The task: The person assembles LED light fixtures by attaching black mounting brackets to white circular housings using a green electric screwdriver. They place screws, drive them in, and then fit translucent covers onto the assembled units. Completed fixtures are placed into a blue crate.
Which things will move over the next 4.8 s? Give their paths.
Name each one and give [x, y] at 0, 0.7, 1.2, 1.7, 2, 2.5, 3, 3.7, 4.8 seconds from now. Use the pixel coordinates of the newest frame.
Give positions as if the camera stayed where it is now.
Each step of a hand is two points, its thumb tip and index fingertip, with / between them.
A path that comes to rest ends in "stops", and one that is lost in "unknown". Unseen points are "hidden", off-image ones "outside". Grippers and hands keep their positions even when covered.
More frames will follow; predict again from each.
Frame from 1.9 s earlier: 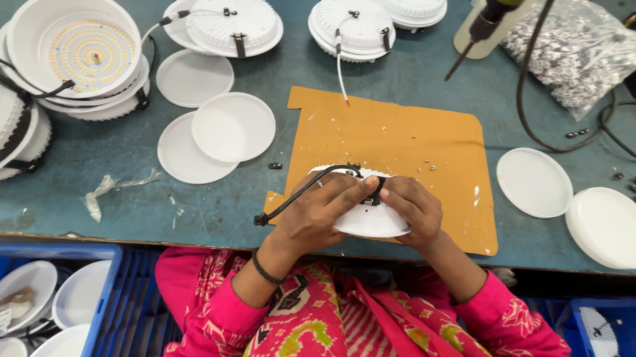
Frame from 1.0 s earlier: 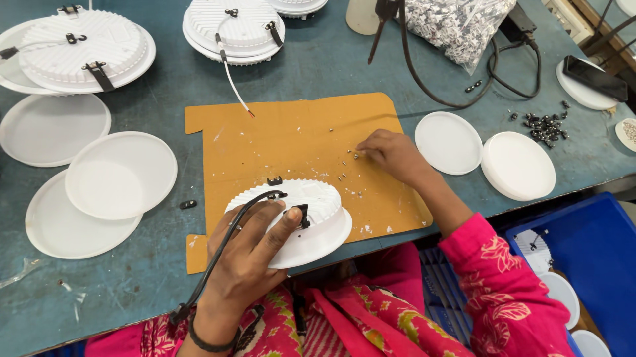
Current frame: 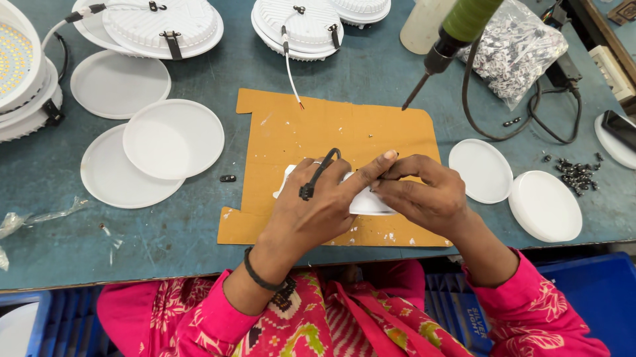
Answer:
white round light housing with black cable: [343, 192] [351, 176] [349, 174] [347, 173] [321, 177] [295, 163] [291, 163] [301, 166] [280, 163]
small metal screw: [373, 188] [371, 167] [367, 169] [365, 168] hidden hidden hidden [295, 154] [269, 151]
left hand: [352, 195]/[390, 150] [366, 179]/[388, 126] [356, 181]/[383, 127] [353, 184]/[378, 126] [312, 190]/[343, 134] [294, 166]/[300, 115] [285, 169]/[292, 111] [290, 162]/[299, 114] [298, 138]/[294, 94]
right hand: [381, 190]/[379, 183] [382, 174]/[380, 165] [377, 173]/[375, 168] [374, 172]/[373, 165] [345, 173]/[341, 166] [320, 167]/[318, 162] [315, 167]/[312, 157] outside unknown

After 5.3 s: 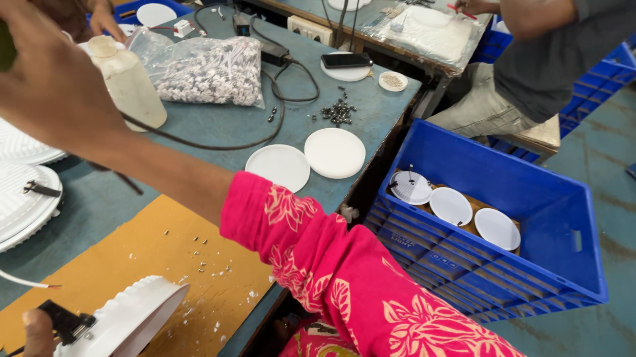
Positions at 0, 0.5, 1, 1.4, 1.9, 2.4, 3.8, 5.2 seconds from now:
white round light housing with black cable: [124, 319] [145, 320] [162, 310] [165, 307] [165, 304] [160, 307] [133, 329] [139, 318]
green electric screwdriver: [15, 60] [94, 144] [174, 169] [140, 167] [138, 159] [74, 156] [106, 145] [8, 94]
small metal screw: [88, 335] [127, 314] [173, 290] [177, 284] [175, 281] hidden hidden hidden
left hand: [111, 288]/[64, 260] [136, 353]/[95, 299] [170, 315]/[126, 263] [176, 306]/[129, 260] [173, 306]/[123, 261] [169, 323]/[117, 267] [134, 351]/[69, 301] [137, 324]/[88, 285]
right hand: outside [99, 67]/[62, 63] [261, 63]/[177, 93] [237, 68]/[151, 107] [252, 74]/[161, 122] [244, 74]/[129, 146] [105, 90]/[69, 96] [106, 187]/[92, 172]

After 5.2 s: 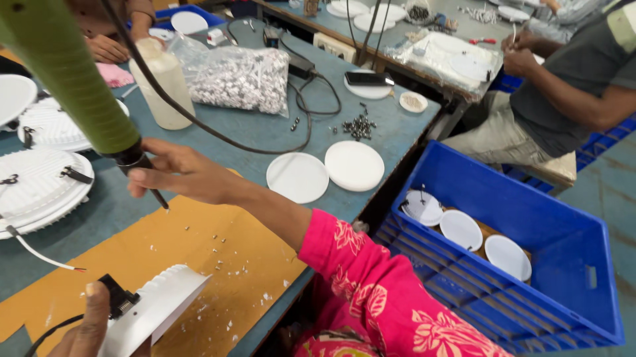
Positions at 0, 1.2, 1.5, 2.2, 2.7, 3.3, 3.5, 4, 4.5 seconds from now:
white round light housing with black cable: [151, 309] [144, 319] [138, 324] [141, 323] [151, 327] [185, 311] [184, 304] [185, 297] [181, 297]
green electric screwdriver: [70, 84] [71, 115] [71, 115] [68, 117] [114, 109] stops
small metal screw: hidden [151, 202] [144, 214] [147, 212] [166, 252] [202, 282] [200, 281] [200, 275] [199, 272]
left hand: [147, 316]/[108, 272] [135, 320]/[86, 282] [128, 341]/[77, 299] [132, 341]/[77, 293] [144, 351]/[100, 296] [188, 320]/[167, 260] [196, 308]/[177, 248] [201, 298]/[175, 241] [197, 290]/[168, 241]
right hand: [139, 178]/[126, 163] [139, 225]/[115, 174] [144, 225]/[107, 187] [146, 219]/[139, 215] [172, 254]/[167, 251] [211, 276]/[203, 276] [208, 273]/[197, 274] [213, 264]/[200, 268] [207, 270]/[194, 266]

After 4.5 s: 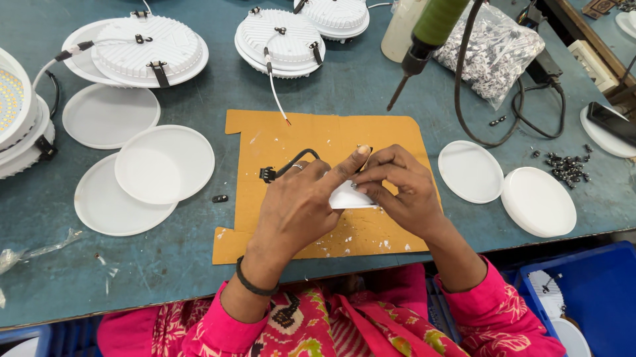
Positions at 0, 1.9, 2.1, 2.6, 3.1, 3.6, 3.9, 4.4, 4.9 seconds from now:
green electric screwdriver: [435, 25] [464, 28] [498, 34] [533, 79] [518, 64] [506, 69] [493, 97] [480, 109] [492, 67]
small metal screw: [354, 184] [348, 171] [350, 169] [353, 175] hidden hidden hidden hidden hidden
left hand: [346, 196]/[364, 146] [345, 180]/[355, 129] [349, 181]/[356, 129] [345, 188]/[361, 137] [357, 191]/[365, 137] [354, 187]/[363, 136] [347, 185]/[357, 133] [343, 188]/[354, 135] [339, 189]/[352, 145]
right hand: [360, 188]/[357, 178] outside outside outside/[578, 12] outside/[553, 10] outside/[530, 47] outside/[540, 85] [578, 63]/[550, 82] [540, 23]/[535, 16]

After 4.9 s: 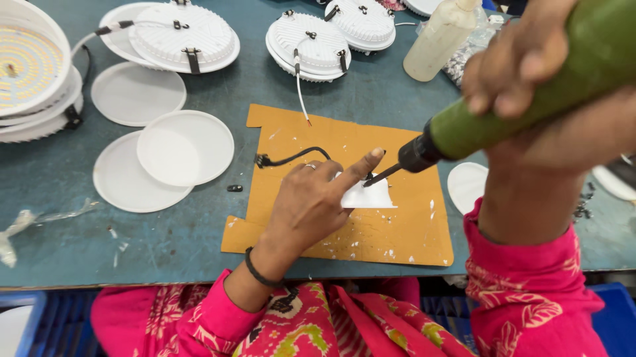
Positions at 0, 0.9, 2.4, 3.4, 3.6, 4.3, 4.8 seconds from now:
white round light housing with black cable: [352, 190] [340, 233] [341, 246] [354, 229] [353, 223] stops
green electric screwdriver: [522, 94] [433, 41] stops
small metal screw: hidden hidden [371, 187] [371, 224] [373, 219] [368, 214] [368, 215]
left hand: [351, 194]/[372, 153] [343, 249]/[322, 202] [322, 268]/[350, 208] [352, 234]/[377, 181] [365, 230]/[378, 175] [357, 230]/[376, 173] [359, 227]/[375, 171]
right hand: [572, 60]/[566, 53] [367, 221]/[377, 201] [374, 189]/[376, 186] [378, 227]/[374, 221] [377, 223]/[374, 210] [378, 212]/[374, 210] [377, 213]/[378, 208]

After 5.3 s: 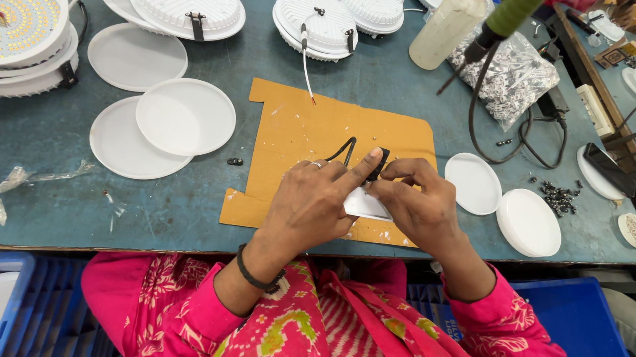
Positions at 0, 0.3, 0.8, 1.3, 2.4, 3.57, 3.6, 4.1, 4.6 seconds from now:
white round light housing with black cable: [352, 196] [351, 197] [355, 196] [356, 195] [359, 200] [357, 195] [357, 195] [354, 195] [315, 250]
green electric screwdriver: [502, 22] [502, 22] [502, 22] [499, 29] [544, 148] [514, 159] [511, 158] [506, 151] [521, 199]
left hand: [354, 206]/[377, 149] [354, 205]/[377, 148] [353, 205]/[376, 146] [351, 203]/[375, 148] [369, 205]/[387, 153] [360, 201]/[379, 145] [360, 200]/[378, 144] [350, 209]/[369, 150] [302, 275]/[312, 262]
right hand: [379, 190]/[373, 185] [377, 191]/[373, 185] [420, 162]/[428, 162] outside outside/[628, 142] [620, 154]/[614, 164] [602, 154]/[608, 168] [604, 145]/[608, 154] [599, 191]/[573, 172]

